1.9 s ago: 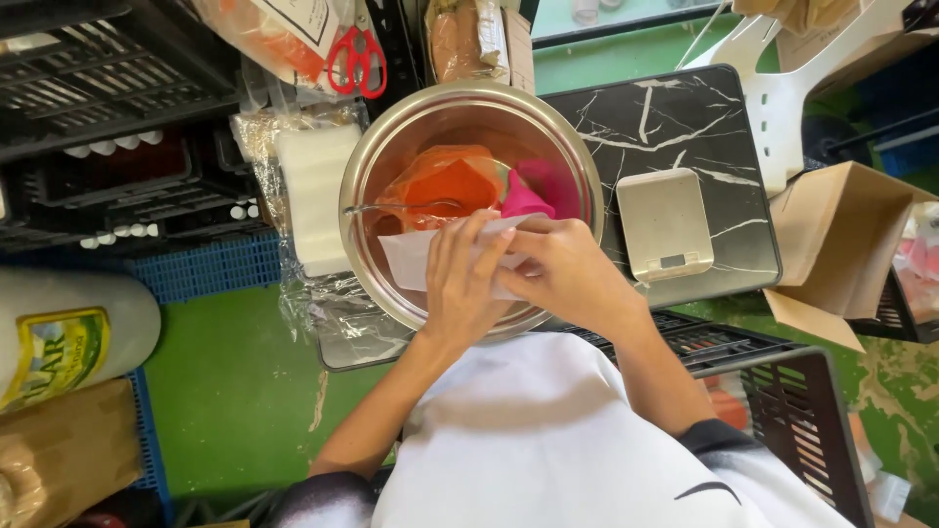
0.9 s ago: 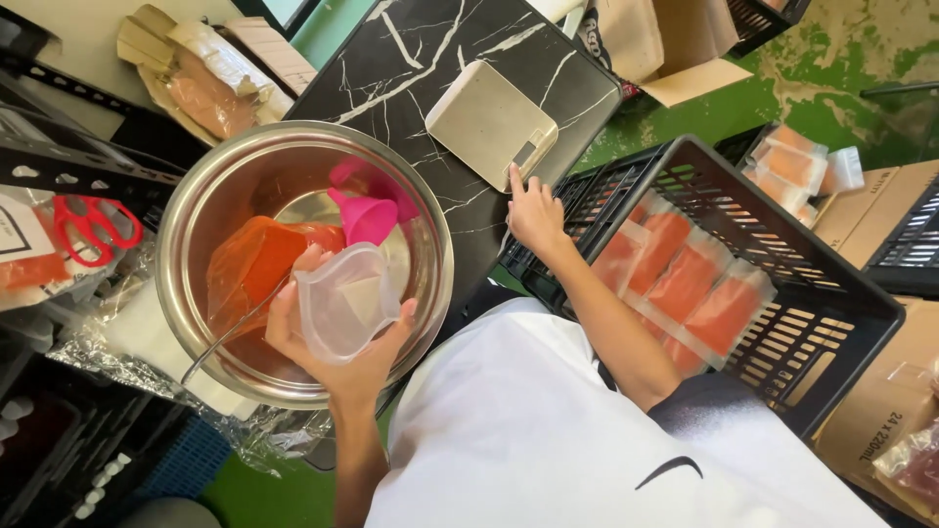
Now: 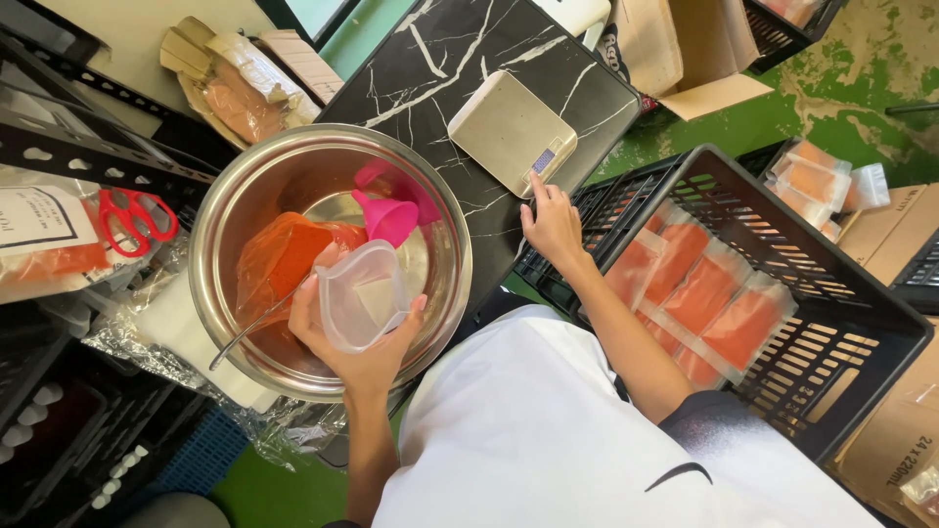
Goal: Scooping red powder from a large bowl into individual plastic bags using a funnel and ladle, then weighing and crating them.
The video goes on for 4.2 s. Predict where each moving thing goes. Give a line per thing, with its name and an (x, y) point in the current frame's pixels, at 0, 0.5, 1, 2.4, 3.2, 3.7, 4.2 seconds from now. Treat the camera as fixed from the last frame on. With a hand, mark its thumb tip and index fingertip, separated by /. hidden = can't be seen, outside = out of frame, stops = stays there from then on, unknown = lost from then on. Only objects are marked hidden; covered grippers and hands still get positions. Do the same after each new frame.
clear plastic pouch: (362, 296) (357, 297) (355, 299) (296, 339) (254, 421) (273, 401) (278, 380)
metal ladle: (257, 321) (257, 321) (257, 321) (257, 321) (224, 349) (228, 335) (305, 254)
left hand: (427, 284)/(308, 268) (422, 288)/(302, 275) (421, 288)/(303, 275) (358, 318)/(216, 337) (302, 398)/(167, 440) (325, 383)/(204, 397) (329, 364)/(213, 372)
right hand: (523, 209)/(532, 176) (520, 210)/(528, 179) (519, 212)/(525, 180) (453, 171)/(442, 157) (233, 366)/(190, 365) (226, 351)/(224, 343) (297, 238)/(301, 230)

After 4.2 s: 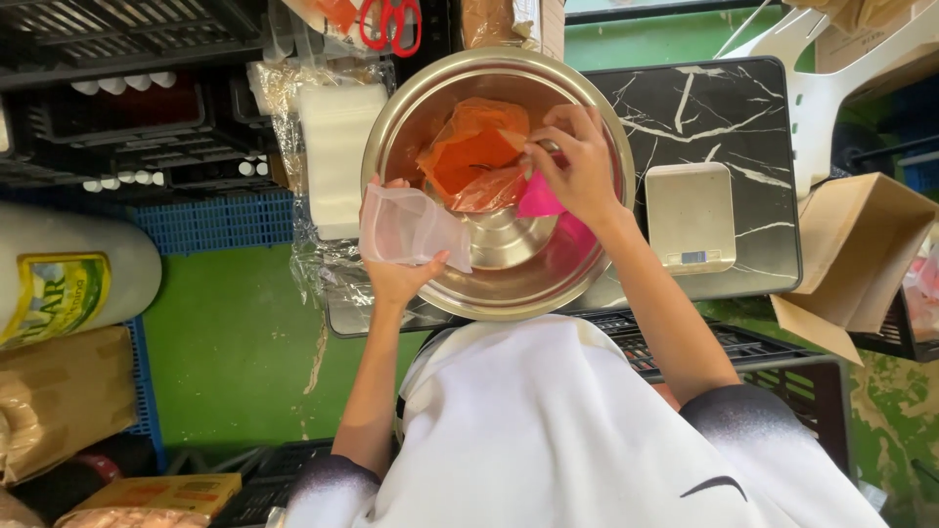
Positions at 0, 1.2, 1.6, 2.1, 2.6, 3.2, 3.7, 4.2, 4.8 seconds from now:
clear plastic pouch: (411, 229) (479, 223) (474, 240) (446, 231) (448, 229) (449, 231) (457, 239) (450, 235) (449, 239)
pink funnel: (540, 197) (619, 207) (516, 202) (391, 208) (402, 205) (407, 195) (424, 201) (405, 197) (411, 204)
metal ladle: (516, 160) (533, 164) (531, 162) (530, 161) (524, 164) (539, 161) (534, 164) (555, 139) (557, 146)
left hand: (455, 253)/(374, 179) (513, 265)/(453, 173) (535, 248)/(474, 164) (452, 248)/(401, 211) (462, 247)/(413, 203) (462, 249)/(423, 204) (473, 258)/(440, 208) (464, 251)/(433, 211) (466, 257)/(423, 203)
right hand: (524, 144)/(531, 141) (646, 185)/(629, 165) (553, 175)/(525, 143) (558, 129)/(550, 136) (520, 163)/(512, 161) (582, 136)/(566, 147) (583, 141)/(562, 151) (635, 115)/(616, 119) (644, 119)/(624, 122)

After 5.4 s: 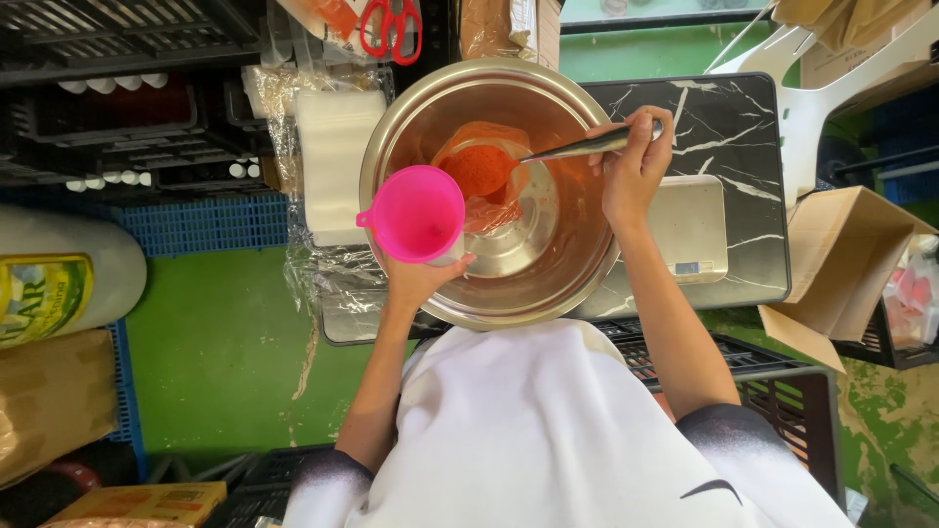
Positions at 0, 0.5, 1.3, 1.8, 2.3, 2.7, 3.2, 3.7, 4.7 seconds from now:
clear plastic pouch: (450, 252) (447, 245) (473, 229) (475, 240) (485, 257) hidden hidden hidden hidden
pink funnel: (418, 214) (410, 207) (475, 187) (478, 183) (484, 198) (491, 206) stops
metal ladle: (560, 151) (572, 144) (598, 101) (562, 117) (567, 141) (542, 145) (561, 139) (569, 138) (607, 158)
left hand: (463, 265)/(410, 210) (471, 250)/(397, 203) (509, 229)/(434, 165) (512, 235)/(438, 164) (516, 246)/(445, 178) (521, 252)/(456, 176) (525, 257)/(452, 182) (523, 262)/(452, 190) (522, 248)/(469, 181)
right hand: (653, 117)/(634, 122) (673, 104)/(657, 116) outside/(712, 20) (626, 14)/(580, 80) (564, 161)/(570, 94) (525, 171)/(565, 91) (594, 80)/outside (636, 48)/outside (662, 122)/(730, 89)

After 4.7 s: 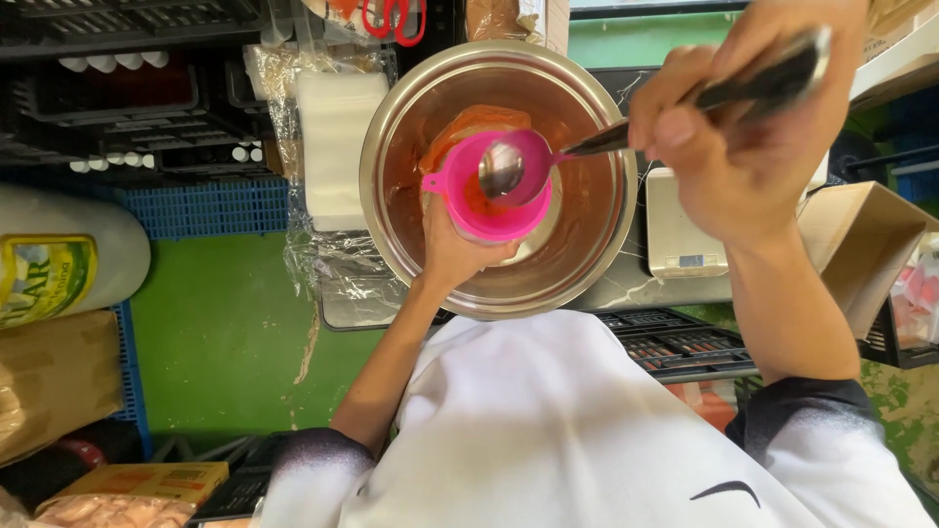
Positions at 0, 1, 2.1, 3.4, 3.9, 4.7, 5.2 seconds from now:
pink funnel: (496, 191) (443, 209) (398, 215) (450, 190) (459, 183) (466, 193) (467, 196)
metal ladle: (609, 139) (685, 177) (527, 153) (612, 74) (563, 148) (568, 215) (567, 251)
left hand: (522, 235)/(470, 165) (501, 247)/(446, 190) (462, 248)/(407, 212) (493, 229)/(428, 171) (497, 224)/(428, 161) (503, 237)/(448, 172) (508, 235)/(439, 171)
right hand: (667, 102)/(740, 67) (784, 245)/(729, 178) (585, 131)/(584, 125) (741, 25)/(746, 16) (619, 119)/(640, 107) (626, 232)/(619, 261) (653, 301)/(655, 297)

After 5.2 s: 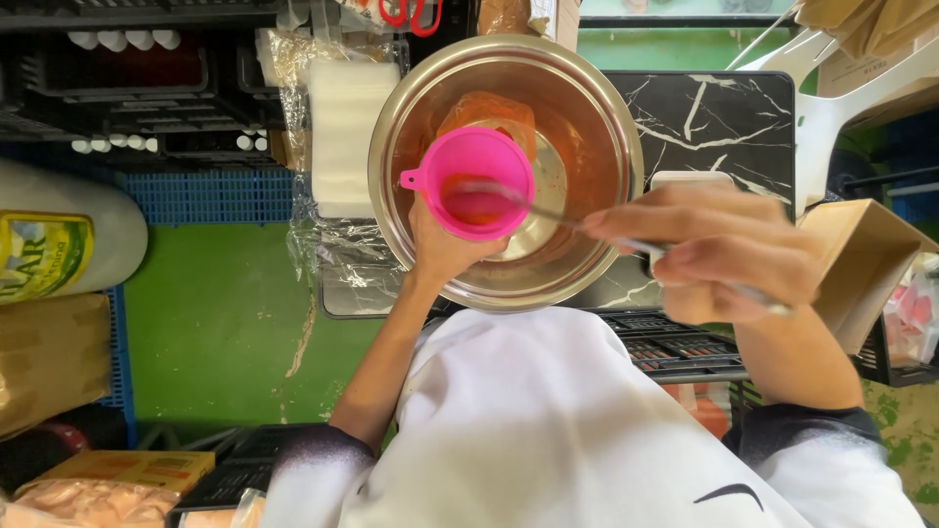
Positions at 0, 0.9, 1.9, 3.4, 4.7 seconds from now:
pink funnel: (475, 183) (474, 190) (458, 192) (407, 194) (478, 174)
metal ladle: (580, 226) (565, 218) (558, 166) (573, 119) (609, 184)
left hand: (513, 225)/(449, 157) (509, 232)/(458, 168) (500, 236)/(433, 168) (477, 224)/(392, 169) (510, 220)/(448, 151)
right hand: (664, 275)/(665, 273) (614, 282)/(624, 269) (664, 273)/(618, 209) (638, 96)/(656, 90) (677, 212)/(715, 230)

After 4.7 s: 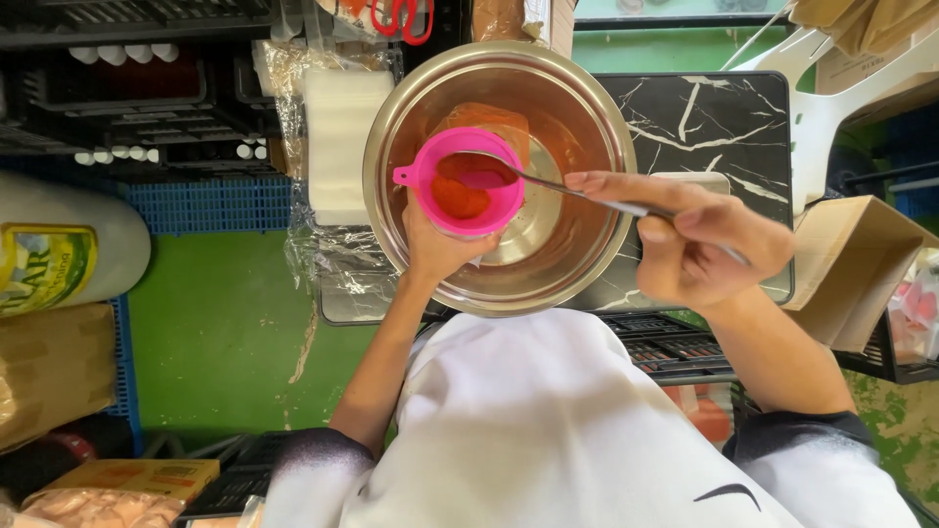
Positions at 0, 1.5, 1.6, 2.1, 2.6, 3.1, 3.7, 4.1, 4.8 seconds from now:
clear plastic pouch: (474, 246) hidden hidden hidden hidden hidden (423, 196) (417, 200) (690, 229)
pink funnel: (468, 182) (467, 200) (473, 198) (467, 200) (455, 196) (443, 195) (354, 144) (346, 147) (763, 148)
metal ladle: (587, 195) (551, 237) (544, 253) (543, 247) (652, 143) (593, 126) (518, 149) (537, 151) (563, 153)
left hand: (501, 227)/(437, 160) (503, 244)/(434, 170) (505, 246)/(433, 165) (503, 246)/(432, 169) (490, 244)/(423, 169) (479, 233)/(416, 173) (427, 202)/(356, 144) (419, 197)/(352, 142) (734, 240)/(745, 114)
right hand: (653, 222)/(692, 239) (616, 323)/(564, 268) (602, 326)/(554, 274) (620, 295)/(654, 324) (812, 172)/(871, 176) (673, 118)/(702, 107) (531, 132)/(535, 126) (572, 132)/(583, 127) (901, 255)/outside

